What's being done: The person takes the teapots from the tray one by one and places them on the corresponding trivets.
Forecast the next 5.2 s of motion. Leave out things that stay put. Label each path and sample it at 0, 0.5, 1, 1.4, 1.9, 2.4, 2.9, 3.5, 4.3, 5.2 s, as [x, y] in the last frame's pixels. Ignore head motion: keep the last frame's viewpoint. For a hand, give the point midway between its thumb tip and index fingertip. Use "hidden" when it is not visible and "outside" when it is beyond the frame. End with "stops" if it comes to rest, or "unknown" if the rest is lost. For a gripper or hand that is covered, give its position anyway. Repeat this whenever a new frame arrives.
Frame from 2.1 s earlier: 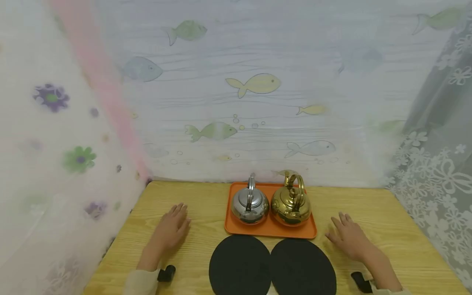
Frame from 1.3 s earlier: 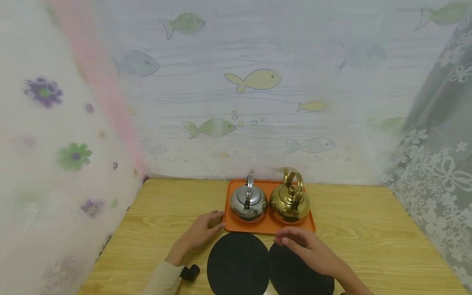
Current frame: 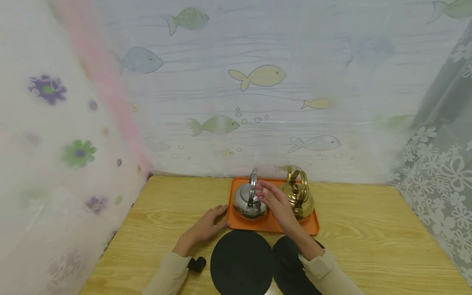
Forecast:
silver teapot: [250, 200] [250, 200] [248, 200] [248, 202] [248, 202] [249, 208] [253, 236] [247, 262] stops
right hand: [259, 185] [252, 184] [246, 187] [247, 189] [246, 192] [250, 200] [260, 224] [249, 247] [242, 263] [240, 257]

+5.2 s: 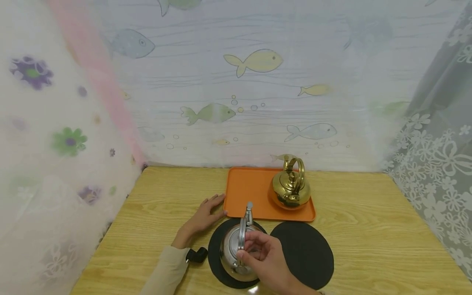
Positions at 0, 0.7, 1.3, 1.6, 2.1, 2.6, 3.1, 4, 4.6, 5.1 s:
right hand: [238, 245] [242, 245] [273, 238] [287, 222] [300, 206] unknown

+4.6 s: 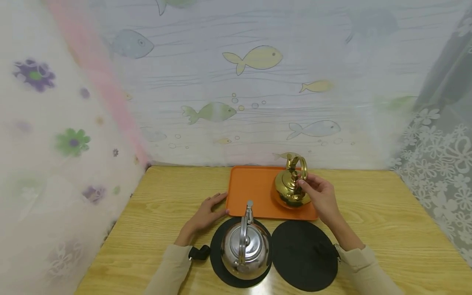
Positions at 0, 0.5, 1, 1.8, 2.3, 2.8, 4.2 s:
gold teapot: [294, 187] [294, 190] [293, 195] [294, 225] [298, 246] [302, 255] [300, 254]
right hand: [297, 179] [301, 180] [301, 188] [303, 218] [307, 237] [312, 246] [310, 250]

